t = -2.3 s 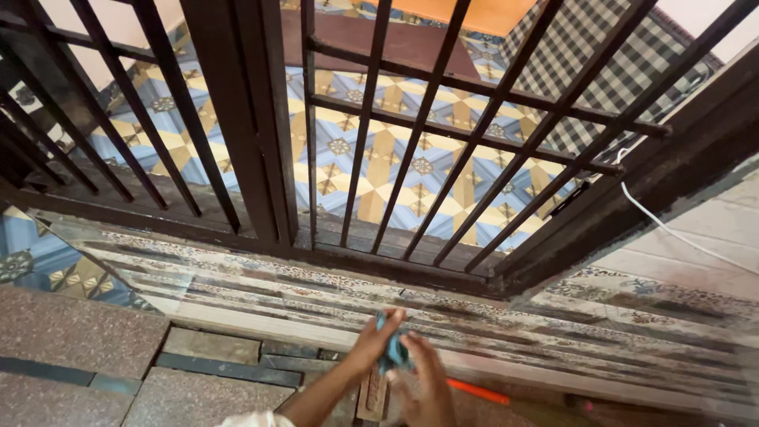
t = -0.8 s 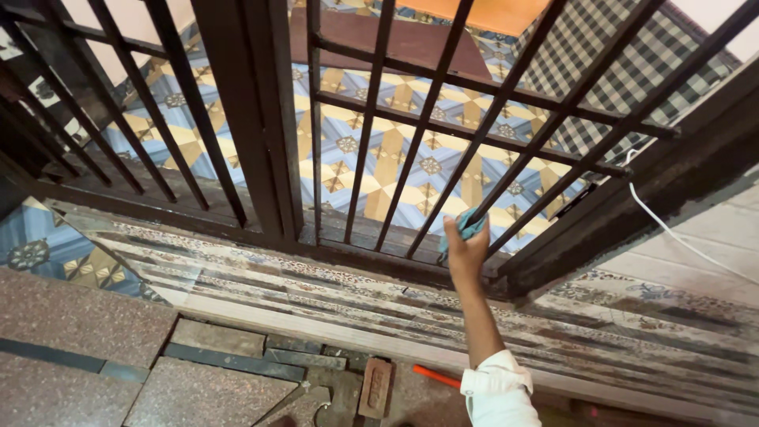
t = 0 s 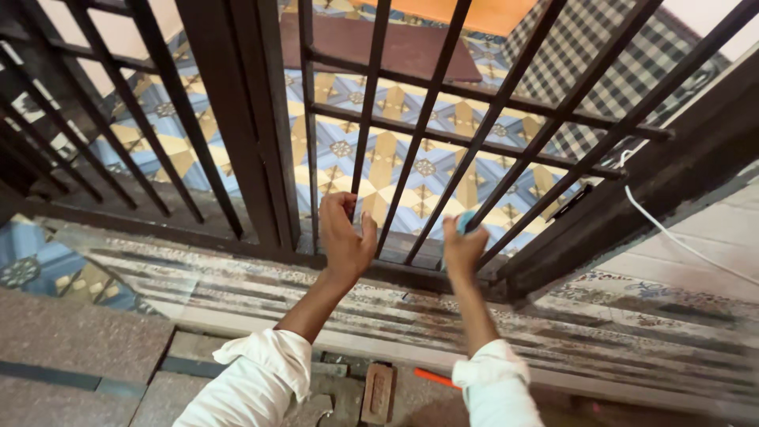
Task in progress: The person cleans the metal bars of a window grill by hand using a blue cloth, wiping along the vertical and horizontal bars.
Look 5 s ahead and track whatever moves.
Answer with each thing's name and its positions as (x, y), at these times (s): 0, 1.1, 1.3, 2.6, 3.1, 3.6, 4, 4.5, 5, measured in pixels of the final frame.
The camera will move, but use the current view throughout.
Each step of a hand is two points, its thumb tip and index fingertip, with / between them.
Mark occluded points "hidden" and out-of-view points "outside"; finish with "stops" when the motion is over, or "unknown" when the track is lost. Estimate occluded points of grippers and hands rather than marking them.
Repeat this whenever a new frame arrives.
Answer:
blue cloth: (465, 224) (442, 253) stops
left hand: (365, 212)/(352, 199) (369, 195)/(359, 214) (367, 193)/(356, 215) (368, 198)/(355, 217) stops
right hand: (448, 214)/(453, 226) (431, 242)/(439, 253) stops

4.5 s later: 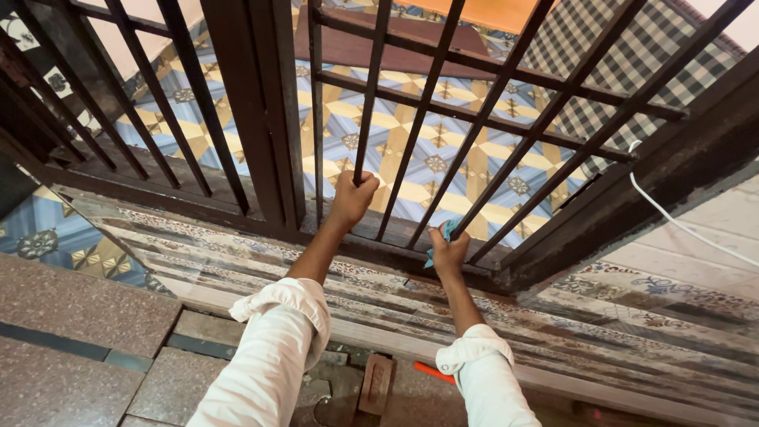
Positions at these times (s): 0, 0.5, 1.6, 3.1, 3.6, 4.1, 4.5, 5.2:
blue cloth: (444, 236) (443, 235) (444, 235) (443, 235) (502, 166) (502, 156) (489, 173) (465, 204)
right hand: (432, 228)/(440, 240) (433, 227)/(440, 239) (432, 227)/(440, 238) (432, 228)/(441, 238) (479, 156)/(491, 160) (483, 147)/(492, 159) (472, 167)/(479, 179) (452, 197)/(458, 210)

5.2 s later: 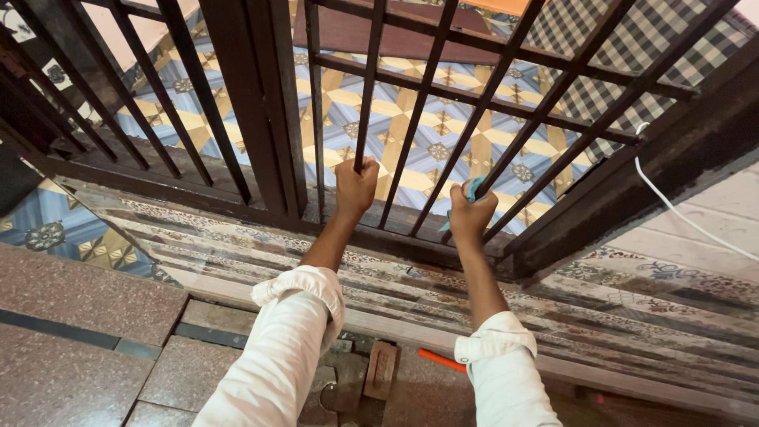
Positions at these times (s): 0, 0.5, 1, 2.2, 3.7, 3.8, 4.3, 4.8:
blue cloth: (470, 193) (461, 210) (449, 227) (445, 234) (489, 174) (478, 187) (446, 226) (511, 146)
right hand: (457, 186)/(463, 199) (446, 203)/(455, 215) (439, 214)/(447, 225) (431, 227)/(444, 231) (472, 165)/(481, 175) (463, 177)/(473, 188) (432, 217)/(443, 225) (484, 130)/(501, 141)

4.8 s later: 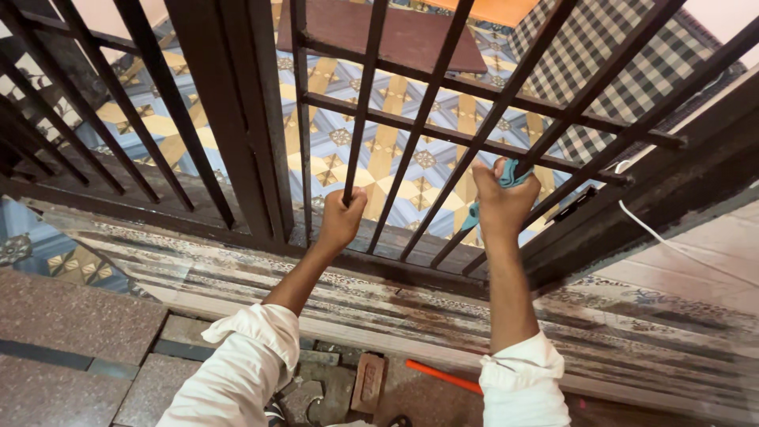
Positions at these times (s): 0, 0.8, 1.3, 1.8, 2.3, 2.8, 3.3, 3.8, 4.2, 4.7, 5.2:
blue cloth: (504, 180) (442, 246) (438, 257) (438, 277) (334, 251) (348, 191) (357, 170) (359, 174) (361, 149) (352, 206) (346, 213)
left hand: (364, 193)/(355, 212) (362, 190)/(353, 211) (358, 185)/(354, 202) (417, 285)/(406, 253) (344, 258)/(326, 240) (354, 209)/(339, 178) (351, 180)/(352, 140) (357, 189)/(360, 153) (360, 165)/(372, 145) (354, 214)/(361, 198) (359, 222)/(358, 203)
right hand: (477, 163)/(494, 175) (427, 238)/(439, 245) (441, 262)/(453, 251) (469, 286)/(470, 269) (473, 238)/(505, 220) (483, 191)/(481, 201) stops

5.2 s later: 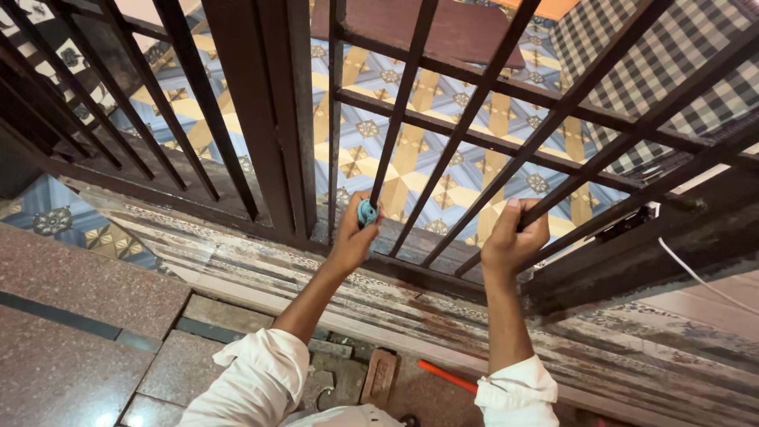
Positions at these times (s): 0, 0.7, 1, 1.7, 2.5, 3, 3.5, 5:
blue cloth: (366, 213) (387, 143) (385, 143) (371, 197) (369, 207) (362, 264) (409, 305) (388, 169)
left hand: (379, 224)/(379, 204) (427, 154)/(404, 151) (424, 148)/(402, 153) (398, 200)/(383, 204) (365, 200)/(371, 181) (318, 238)/(351, 249) (391, 274)/(392, 285) (377, 176)/(387, 175)
right hand: (516, 200)/(511, 213) (515, 202)/(510, 215) (513, 202)/(509, 212) (511, 204)/(507, 214) (509, 203)/(506, 215) (501, 213)/(522, 209) (419, 298)/(431, 292) (527, 198)/(521, 217)

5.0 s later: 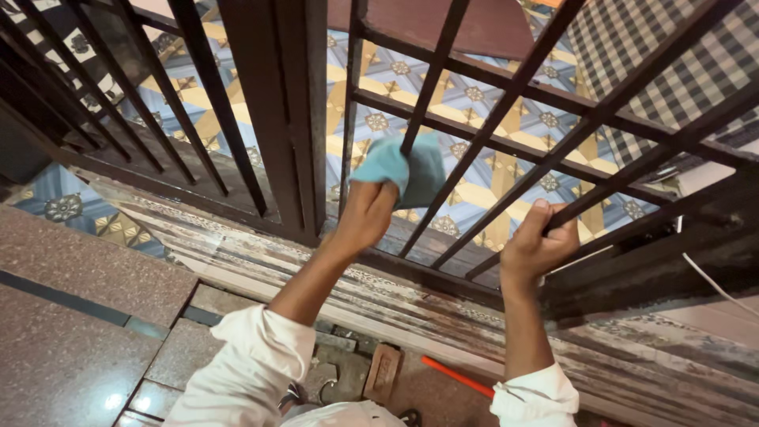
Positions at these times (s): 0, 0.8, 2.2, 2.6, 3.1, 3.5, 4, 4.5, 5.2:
blue cloth: (403, 170) (398, 190) (401, 163) (401, 163) (387, 198) (372, 210) (369, 234) (403, 159) (393, 177)
left hand: (391, 177)/(401, 176) (395, 185)/(401, 179) (391, 149)/(400, 142) (391, 153)/(402, 151) (390, 193)/(395, 199) (386, 216)/(391, 215) (380, 234)/(382, 233) (393, 147)/(397, 156) (386, 171)/(398, 172)
right hand: (544, 201)/(537, 221) (521, 215)/(533, 238) (521, 213)/(529, 236) stops

